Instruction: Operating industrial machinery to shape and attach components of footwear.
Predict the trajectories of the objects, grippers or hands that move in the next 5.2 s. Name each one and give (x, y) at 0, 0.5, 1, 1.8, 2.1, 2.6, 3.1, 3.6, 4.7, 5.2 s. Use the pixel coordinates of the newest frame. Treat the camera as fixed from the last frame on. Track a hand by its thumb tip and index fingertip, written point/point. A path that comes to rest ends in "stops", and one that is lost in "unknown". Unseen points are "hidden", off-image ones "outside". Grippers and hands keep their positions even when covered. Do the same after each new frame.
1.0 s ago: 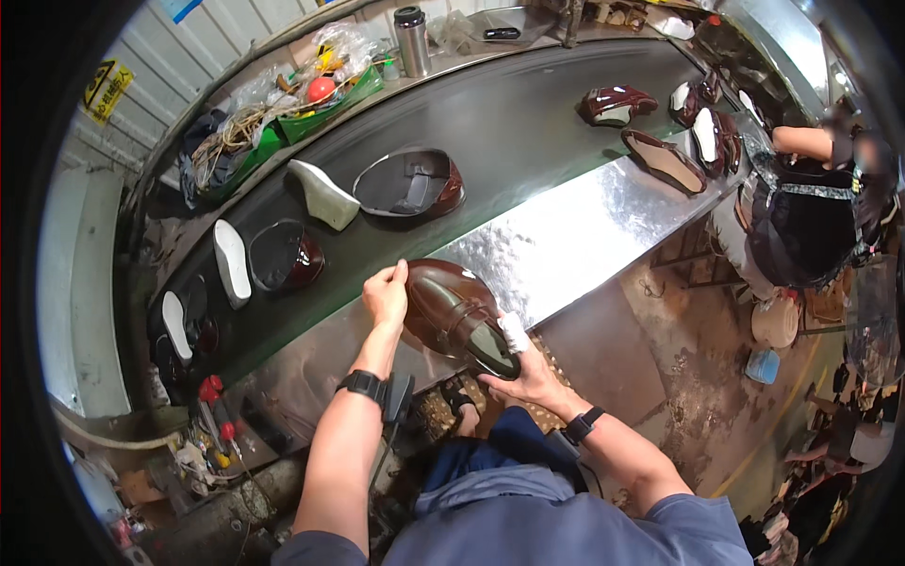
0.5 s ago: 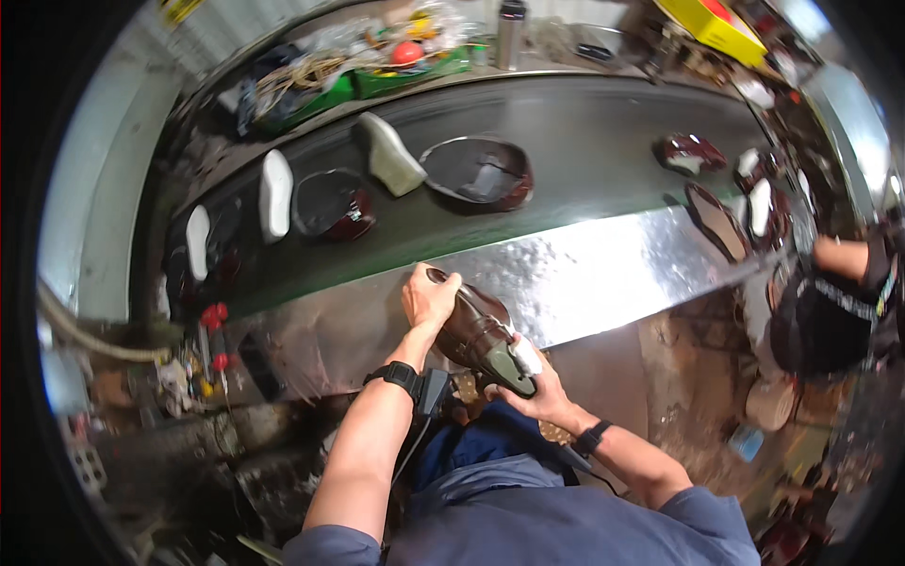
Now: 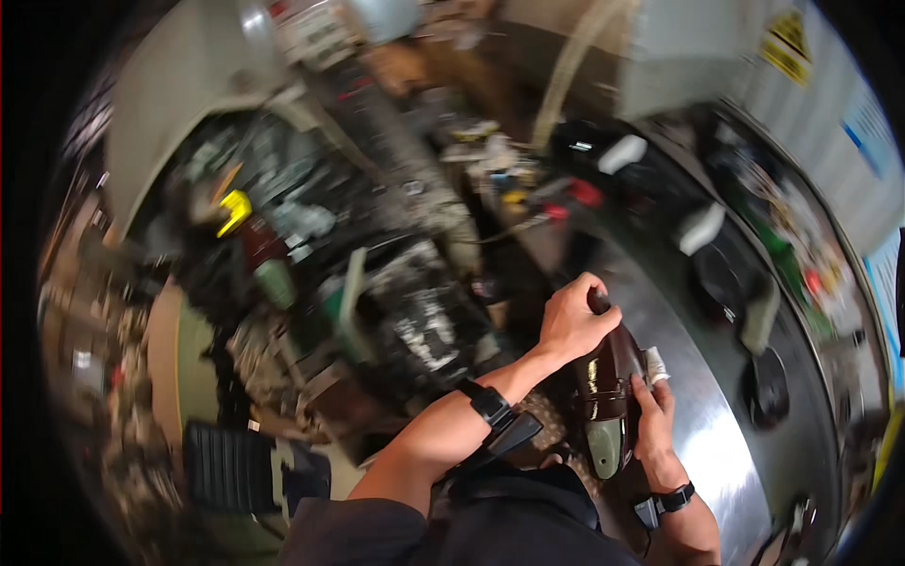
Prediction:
burgundy loafer on green last: (605, 389) (318, 328) (291, 300) (300, 289) stops
burgundy loafer on green last: (267, 262) (230, 269) hidden hidden hidden hidden hidden hidden hidden hidden
left hand: (611, 309)/(595, 294) (281, 275)/(241, 268) (261, 322)/(271, 310) (278, 304)/(290, 294) (284, 305)/(293, 296) (283, 306)/(293, 305) (278, 302)/(290, 296) (280, 298)/(295, 286) (283, 304)/(298, 293) (281, 302)/(295, 297)
right hand: (630, 376)/(627, 360) (335, 308)/(347, 307) (302, 281)/(317, 277) (308, 270)/(315, 264) (310, 269)/(315, 265) (310, 267)/(311, 270) stops

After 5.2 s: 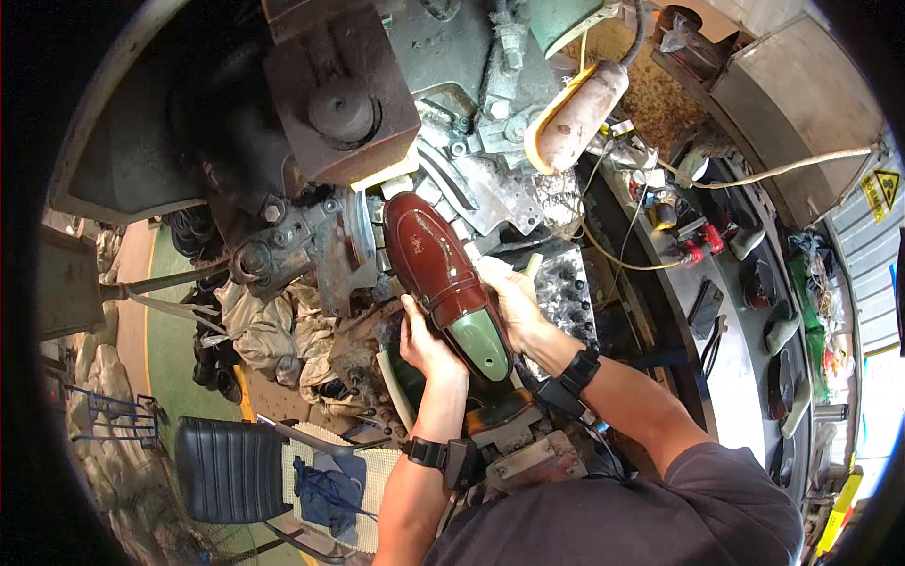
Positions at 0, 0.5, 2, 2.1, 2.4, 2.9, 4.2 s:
burgundy loafer on green last: (444, 283) (449, 290) (661, 447) (661, 447) hidden hidden hidden
burgundy loafer on green last: hidden hidden (709, 431) (715, 429) (747, 480) (784, 522) (784, 522)
burgundy shoe upper with dark lining: (782, 461) (782, 461) (782, 461) (782, 461) (782, 461) (777, 475) (786, 486)
pale green shoe last: (796, 408) (796, 408) (796, 408) (796, 408) (796, 408) (796, 408) (768, 464)
left hand: (402, 299)/(420, 290) (435, 343)/(435, 344) (698, 338)/(698, 343) (696, 343)/(697, 346) (713, 410)/(709, 404) (716, 406)/(709, 402) (734, 437)/(723, 438)
right hand: (479, 265)/(470, 267) (487, 278)/(474, 272) (712, 488)/(752, 428) (720, 480)/(748, 425) (765, 512)/(759, 501) (775, 498)/(764, 508) (745, 484)/(757, 487)

